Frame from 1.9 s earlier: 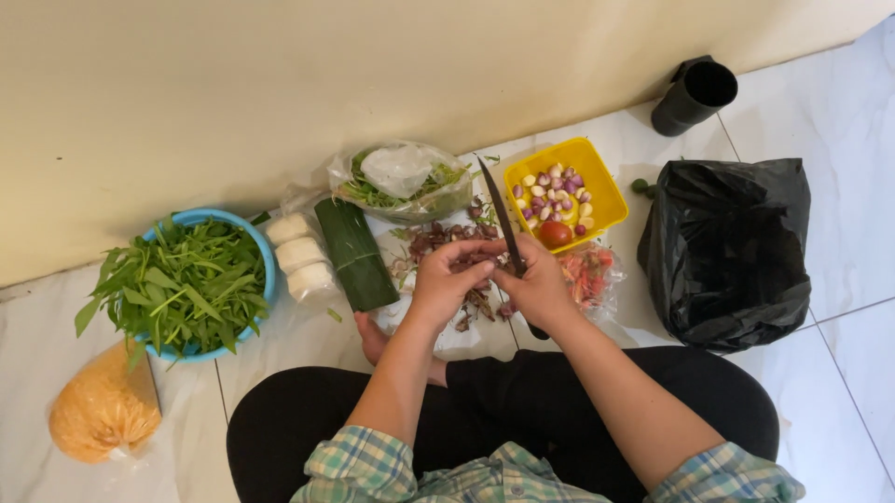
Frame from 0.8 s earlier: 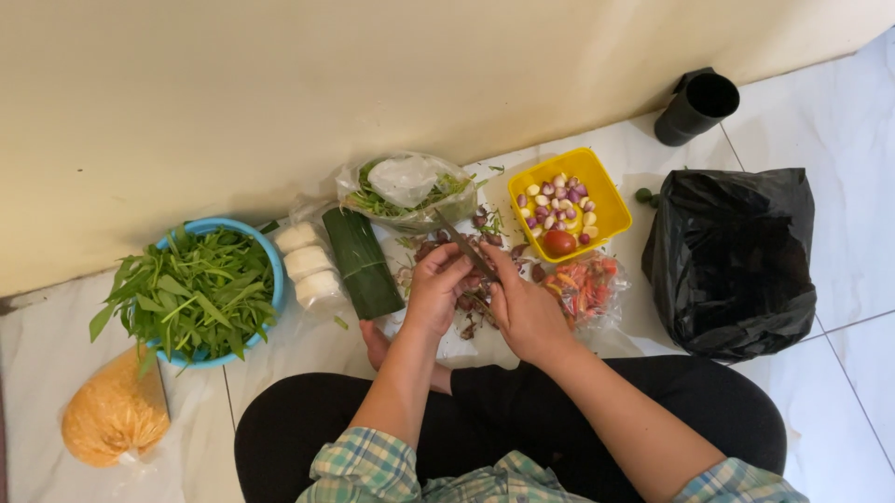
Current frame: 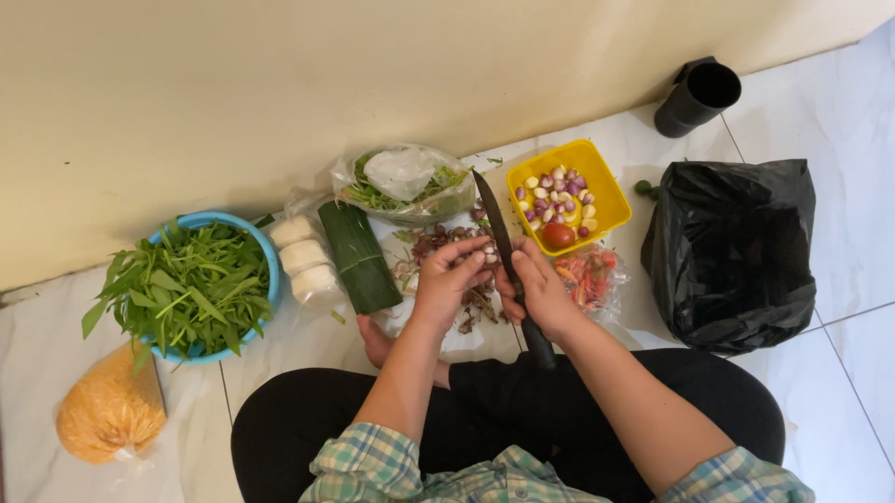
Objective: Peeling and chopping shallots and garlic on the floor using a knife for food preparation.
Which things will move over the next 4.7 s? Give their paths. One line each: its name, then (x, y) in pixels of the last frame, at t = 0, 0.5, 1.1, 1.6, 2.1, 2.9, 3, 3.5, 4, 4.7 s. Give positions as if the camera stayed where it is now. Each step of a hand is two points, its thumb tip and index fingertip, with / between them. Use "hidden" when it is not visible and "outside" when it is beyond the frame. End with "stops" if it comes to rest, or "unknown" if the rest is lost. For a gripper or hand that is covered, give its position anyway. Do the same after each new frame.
black kitchen knife: (510, 268) (525, 256) (488, 259) (495, 260) (494, 259) (492, 258) (496, 255) (507, 261) (511, 263) (505, 273)
small purple shallot: (489, 257) (481, 254) (469, 254) (472, 249) (474, 249) (479, 258) (483, 257) (490, 254) (497, 253) (483, 267)
left hand: (483, 255)/(483, 239) (481, 256)/(475, 238) (469, 253)/(462, 240) (463, 249)/(461, 238) (479, 259)/(460, 240) (488, 266)/(474, 249) (489, 267)/(477, 247) (469, 254)/(471, 241) (485, 262)/(480, 251) (483, 268)/(481, 257)
right hand: (521, 250)/(501, 249) (535, 239)/(521, 236) (495, 277)/(482, 240) (507, 265)/(485, 240) (500, 271)/(488, 235) (496, 275)/(493, 255) (497, 268)/(493, 254) (519, 249)/(503, 249) (523, 245)/(509, 248) (512, 253)/(499, 259)

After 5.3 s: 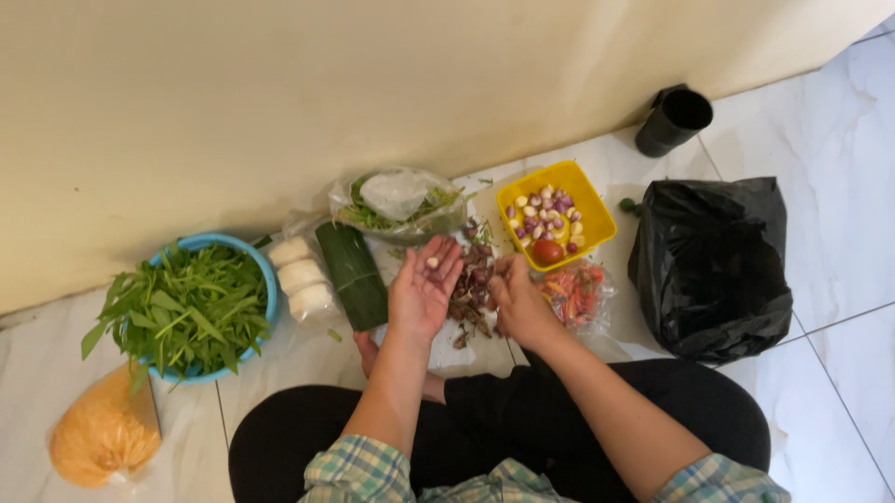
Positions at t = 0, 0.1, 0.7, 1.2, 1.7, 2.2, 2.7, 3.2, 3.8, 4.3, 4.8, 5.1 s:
black kitchen knife: (506, 286) (501, 278) (502, 289) (576, 246) (527, 279) (508, 277) (496, 279) (491, 278) (489, 282) (514, 274) (492, 279) (486, 279)
small purple shallot: (432, 261) (438, 261) (490, 282) hidden hidden hidden hidden hidden hidden hidden hidden hidden
small purple shallot with dry stalk: hidden hidden hidden hidden hidden (459, 272) (467, 269) (477, 270) (474, 273) (485, 272) (474, 265) (473, 272)
left hand: (410, 246)/(435, 237) (402, 243)/(438, 232) (425, 260)/(473, 251) (474, 300)/(483, 278) (453, 315)/(456, 292) (468, 278)/(464, 259) (470, 269)/(462, 260) (481, 276)/(467, 270) (466, 264)/(471, 262) (478, 275)/(480, 261) (472, 269)/(467, 255) (473, 272)/(470, 268)
right hand: (497, 281)/(498, 270) (502, 272)/(500, 274) (486, 298)/(489, 280) (558, 247)/(561, 231) (506, 290)/(505, 253) (509, 274)/(497, 259) (495, 288)/(482, 259) (495, 288)/(489, 268) (500, 279)/(485, 276) (521, 262)/(508, 257) (492, 290)/(483, 256) (491, 290)/(484, 265)

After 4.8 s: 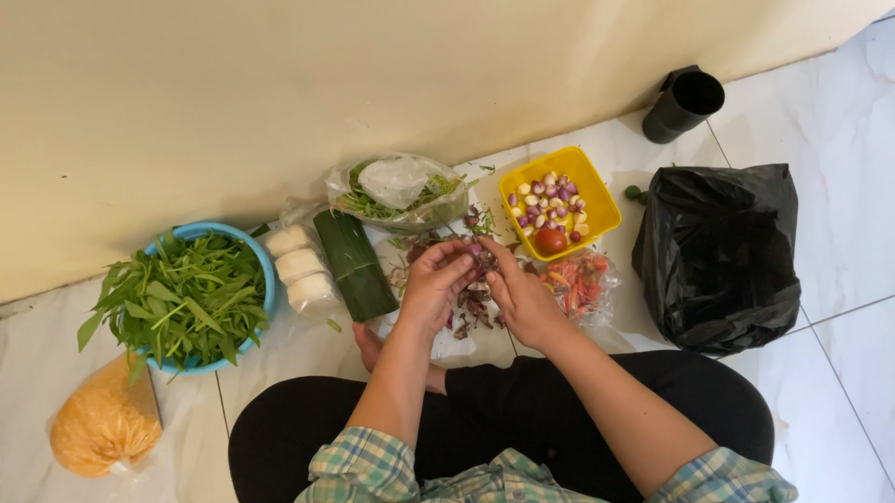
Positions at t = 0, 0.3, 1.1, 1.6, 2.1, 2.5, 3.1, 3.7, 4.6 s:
black kitchen knife: (491, 265) (485, 266) (496, 260) (503, 263) (542, 246) (602, 231) (519, 274) (520, 256) (484, 265)
left hand: (471, 255)/(466, 242) (472, 259)/(469, 254) (481, 265)/(473, 248) (456, 252)/(450, 238) (470, 270)/(481, 253) (454, 314)/(452, 304) (435, 303)/(435, 296) (474, 260)/(468, 255) (472, 265)/(468, 259)
right hand: (491, 277)/(482, 242) (489, 276)/(483, 251) (510, 261)/(495, 256) (502, 264)/(500, 259) (525, 242)/(523, 233) (591, 216)/(595, 203) (508, 276)/(508, 237) (511, 263)/(506, 255) (490, 281)/(491, 264)

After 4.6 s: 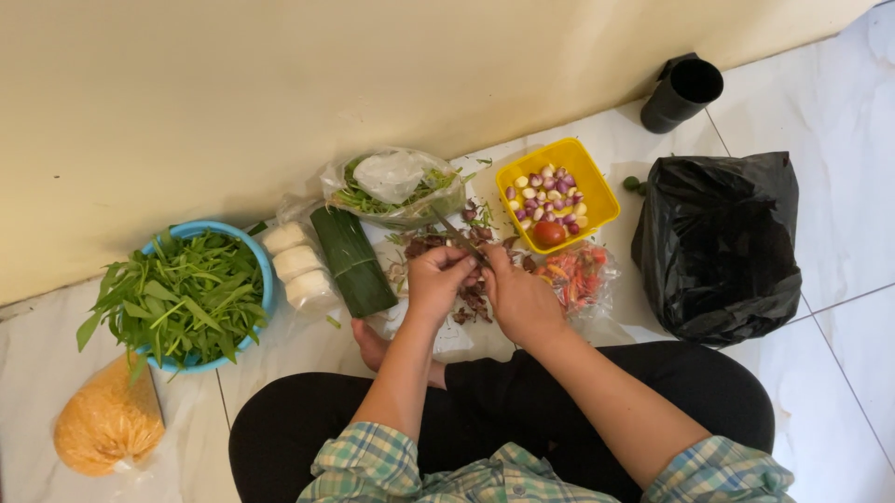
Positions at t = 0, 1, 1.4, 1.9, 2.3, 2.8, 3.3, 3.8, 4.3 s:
black kitchen knife: (481, 260) (509, 255) (499, 256) (496, 268) (485, 259) (513, 251) (483, 256) (505, 259) (515, 259)
small purple shallot: (470, 258) (464, 246) (463, 244) (471, 247) (470, 252) (463, 248) (472, 252) (439, 239) (494, 253)
left hand: (470, 261)/(466, 255) (468, 248)/(467, 230) (465, 248)/(458, 230) (472, 254)/(466, 238) (466, 251)/(464, 245) (468, 255)/(460, 237) (473, 254)/(464, 246) (443, 242)/(432, 231) (497, 269)/(483, 235)
right hand: (488, 276)/(488, 260) (517, 243)/(503, 239) (494, 258)/(489, 243) (503, 252)/(484, 243) (490, 261)/(474, 251) (516, 242)/(503, 228) (485, 267)/(481, 247) (498, 262)/(499, 244) (499, 256)/(499, 253)

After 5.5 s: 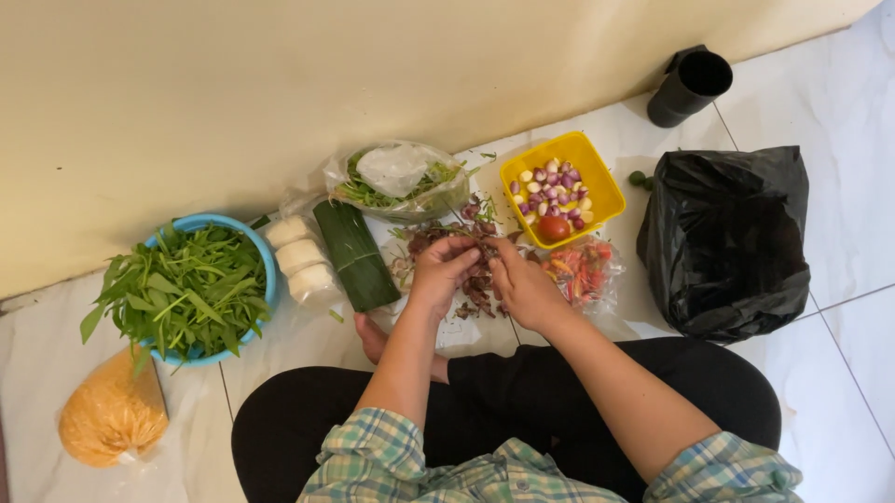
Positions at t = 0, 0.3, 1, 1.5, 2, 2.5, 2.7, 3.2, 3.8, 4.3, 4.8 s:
black kitchen knife: (487, 251) (485, 252) (495, 252) (512, 252) (484, 252) (499, 254) (512, 250) (504, 251) (574, 229) (560, 232) (495, 261)
left hand: (478, 254)/(471, 243) (478, 251)/(471, 242) (481, 253)/(481, 244) (478, 252)/(474, 236) (478, 254)/(471, 246) (485, 258)/(478, 237) (481, 253)/(478, 238) (475, 249)/(466, 243) (501, 241)/(506, 222) (468, 261)/(474, 266) (461, 271)/(455, 248)
right hand: (493, 263)/(483, 248) (490, 266)/(485, 245) (495, 255)/(494, 250) (518, 241)/(506, 235) (490, 264)/(486, 245) (502, 251)/(494, 247) (508, 243)/(507, 236) (500, 250)/(498, 247) (558, 224)/(584, 198) (541, 231)/(548, 203) (496, 261)/(473, 242)

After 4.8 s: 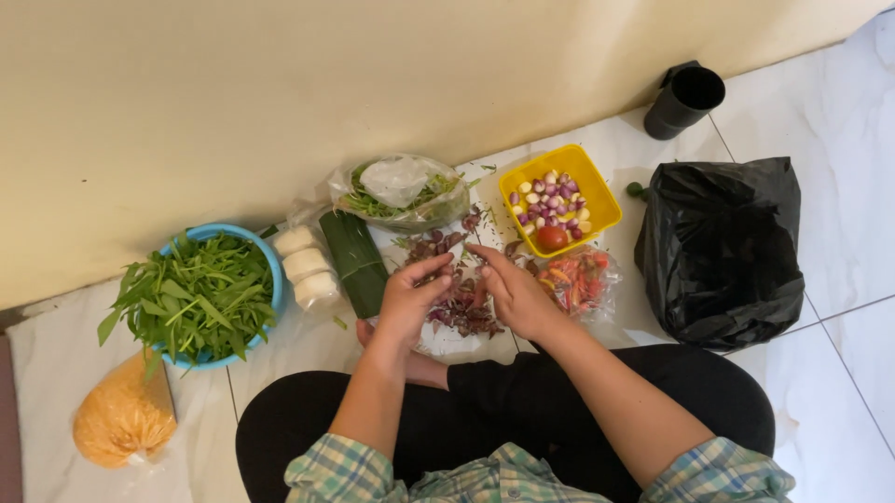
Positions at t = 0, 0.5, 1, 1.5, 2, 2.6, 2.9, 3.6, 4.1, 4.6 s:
black kitchen knife: (484, 270) (467, 274) (474, 269) (478, 266) (494, 264) (471, 270) (486, 282) (498, 272) (490, 270) (554, 249)
small purple shallot: (446, 271) (455, 266) (468, 272) (469, 267) (460, 260) (457, 261) (459, 259) (469, 267) hidden hidden
left hand: (453, 279)/(448, 256) (458, 270)/(446, 257) (474, 281)/(464, 266) (472, 273)/(463, 256) (465, 266)/(460, 248) (464, 268)/(452, 253) (460, 261)/(458, 239) (471, 273)/(465, 246) (441, 253)/(429, 254) (440, 272)/(431, 246)
right hand: (485, 269)/(463, 250) (474, 283)/(459, 256) (476, 276)/(472, 268) (491, 264)/(481, 266) (492, 264)/(492, 259) (479, 277)/(463, 262) (493, 263)/(474, 253) (506, 254)/(489, 243) (493, 269)/(493, 265) (538, 226)/(540, 229)

